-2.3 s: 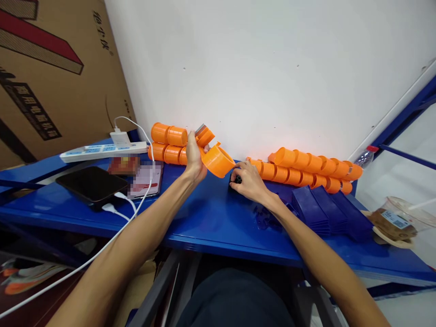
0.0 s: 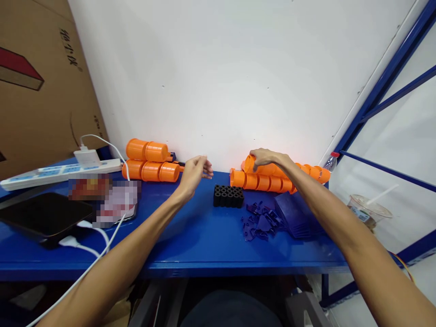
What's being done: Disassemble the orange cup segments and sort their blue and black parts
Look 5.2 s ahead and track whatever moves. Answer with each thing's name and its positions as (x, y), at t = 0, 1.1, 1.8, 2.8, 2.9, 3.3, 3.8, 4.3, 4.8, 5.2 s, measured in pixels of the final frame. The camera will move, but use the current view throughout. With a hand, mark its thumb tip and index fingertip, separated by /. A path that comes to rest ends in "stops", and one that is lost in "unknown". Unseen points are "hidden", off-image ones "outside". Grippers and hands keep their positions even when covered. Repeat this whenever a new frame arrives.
orange cup segment: (157, 152) (158, 142) (204, 191) (212, 207) (197, 199) (206, 197) (207, 199) (218, 210) (200, 177) (198, 174)
small blue plastic clip: hidden hidden (219, 159) (236, 173) (255, 164) (271, 197) hidden hidden hidden hidden
black plastic roller: hidden hidden (213, 156) (229, 171) (217, 165) (214, 165) (216, 165) (229, 172) (235, 173) (236, 176)
left hand: (208, 153)/(210, 165) (214, 178)/(215, 179) (207, 146)/(207, 160) (224, 164)/(222, 178) (216, 162)/(219, 173) (210, 162)/(218, 169) (213, 161)/(216, 172) (229, 165)/(224, 181) (175, 143)/(185, 152) (171, 139)/(180, 152)
right hand: (254, 171)/(251, 162) (162, 153)/(162, 138) (209, 202)/(195, 183) (235, 173)/(236, 177) (253, 162)/(248, 171) (273, 198)/(273, 198) (265, 189)/(263, 193) (232, 177)/(235, 176) (239, 169)/(242, 170) (231, 183)/(232, 183)

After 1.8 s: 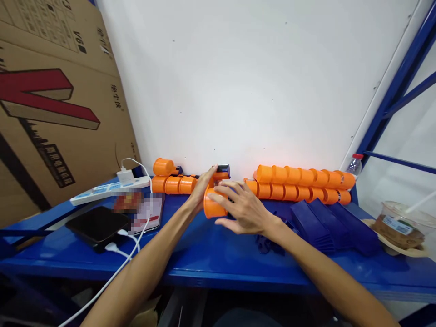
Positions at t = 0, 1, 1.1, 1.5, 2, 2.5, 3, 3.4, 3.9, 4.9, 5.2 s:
orange cup segment: (215, 201) (234, 217) (221, 209) (228, 207) (230, 209) (236, 218) (212, 189) (203, 187) (205, 190) (210, 190) (223, 192)
small blue plastic clip: (228, 170) (246, 183) (263, 172) (285, 205) hidden hidden hidden hidden hidden hidden hidden
black plastic roller: (222, 168) (238, 181) (227, 176) (224, 176) (226, 175) (238, 182) (244, 183) (246, 185) (252, 218) stops
left hand: (216, 159)/(217, 172) (233, 175)/(232, 188) (226, 173)/(229, 184) (221, 173)/(229, 180) (223, 172)/(227, 183) (237, 175)/(235, 191) (190, 158)/(198, 166) (186, 156)/(193, 166) (188, 156)/(195, 166) (189, 158)/(196, 165) (192, 161)/(199, 167)
right hand: (220, 211)/(207, 194) (244, 183)/(246, 186) (261, 171)/(257, 179) (287, 207)/(287, 207) (277, 197)/(276, 201) (241, 186)/(244, 185) (248, 179)/(251, 179) (242, 192)/(242, 192) (254, 216)/(254, 216) (266, 204)/(264, 208) (268, 199)/(263, 204)

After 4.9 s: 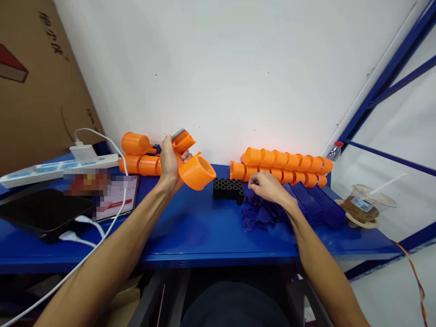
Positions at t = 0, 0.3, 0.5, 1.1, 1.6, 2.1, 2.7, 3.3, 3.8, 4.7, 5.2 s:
orange cup segment: (196, 170) (195, 171) (202, 177) (216, 146) (217, 169) (223, 169) stops
orange cup segment: (167, 166) (167, 166) (167, 166) (167, 166) (167, 166) (167, 166) (167, 166) (185, 171) (206, 177) (218, 205) (194, 190)
small blue plastic clip: hidden hidden hidden hidden hidden hidden hidden hidden (210, 144) (228, 168) (256, 152)
black plastic roller: hidden hidden hidden hidden hidden hidden hidden hidden (203, 140) (224, 166) (210, 155)
left hand: (168, 134)/(178, 143) (173, 137)/(182, 145) (182, 136)/(189, 152) (177, 134)/(188, 144) (172, 130)/(186, 141) (172, 130)/(185, 141) (205, 148)/(208, 148) (182, 143)/(185, 137) (197, 134)/(207, 147) (232, 166)/(218, 175) (204, 154)/(213, 157)
right hand: (254, 187)/(251, 191) (255, 183)/(250, 187) (253, 176)/(241, 162) (220, 160)/(217, 143) (218, 178)/(216, 168) (223, 178)/(221, 167) unknown

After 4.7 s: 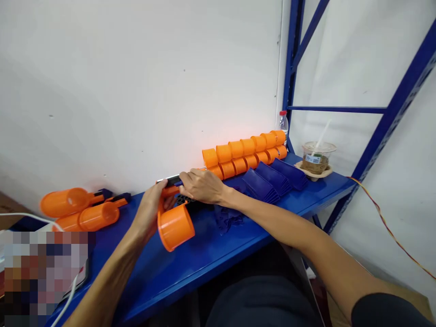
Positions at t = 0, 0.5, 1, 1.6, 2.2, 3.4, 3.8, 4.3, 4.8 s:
orange cup segment: (175, 224) (146, 221) (154, 216) (159, 218) (174, 229) (154, 206) (155, 207) (161, 203) (190, 156)
small blue plastic clip: (177, 181) (200, 153) (225, 181) hidden hidden hidden hidden hidden hidden
black plastic roller: (167, 182) (151, 176) (152, 176) (157, 176) (177, 178) (202, 197) (202, 195) hidden hidden
left hand: (174, 179)/(166, 194) (143, 178)/(155, 177) (144, 178)/(158, 177) (151, 175)/(158, 180) (174, 176)/(171, 199) (126, 169)/(133, 189) (125, 169)/(133, 188) (124, 166)/(140, 182) (112, 167)/(137, 174)
right hand: (177, 184)/(184, 184) (200, 151)/(204, 157) (229, 177)/(226, 180) (213, 168)/(210, 172) (177, 177)/(185, 178) (201, 202)/(202, 202) (200, 196)/(200, 197) (176, 204)/(150, 193) (192, 159)/(191, 153)

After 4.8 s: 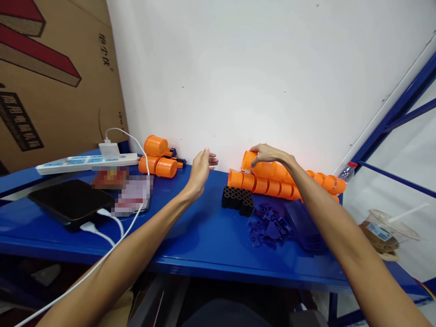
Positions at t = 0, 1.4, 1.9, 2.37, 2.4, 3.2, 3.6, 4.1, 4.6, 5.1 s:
orange cup segment: (156, 146) (151, 141) (232, 157) (225, 195) (225, 195) (208, 211) (211, 197) (213, 198) (221, 209) (226, 217)
small blue plastic clip: hidden hidden (249, 131) (250, 152) (250, 153) (251, 179) (278, 188) (277, 213) hidden hidden
black plastic roller: hidden hidden (241, 127) (239, 148) (239, 149) (236, 177) (225, 162) (226, 165) (237, 173) (244, 177)
right hand: (251, 166)/(251, 160) (152, 147)/(155, 135) (229, 173)/(220, 141) (220, 207)/(221, 188) (226, 200)/(226, 187) (250, 177)/(246, 182) (278, 184)/(283, 189) (277, 208)/(279, 208) (246, 181)/(245, 182) (248, 179)/(250, 181)

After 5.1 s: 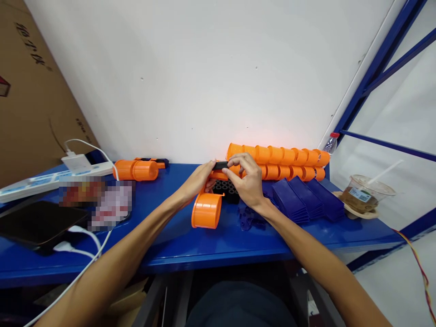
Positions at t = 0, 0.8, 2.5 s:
orange cup segment: (206, 208) (195, 176) (211, 167)
black plastic roller: (221, 165) (226, 188) hidden
left hand: (221, 158)/(216, 175) (172, 132)/(180, 150) (179, 134)/(193, 151)
right hand: (226, 167)/(228, 168) (223, 192)/(223, 192) (219, 179)/(214, 155)

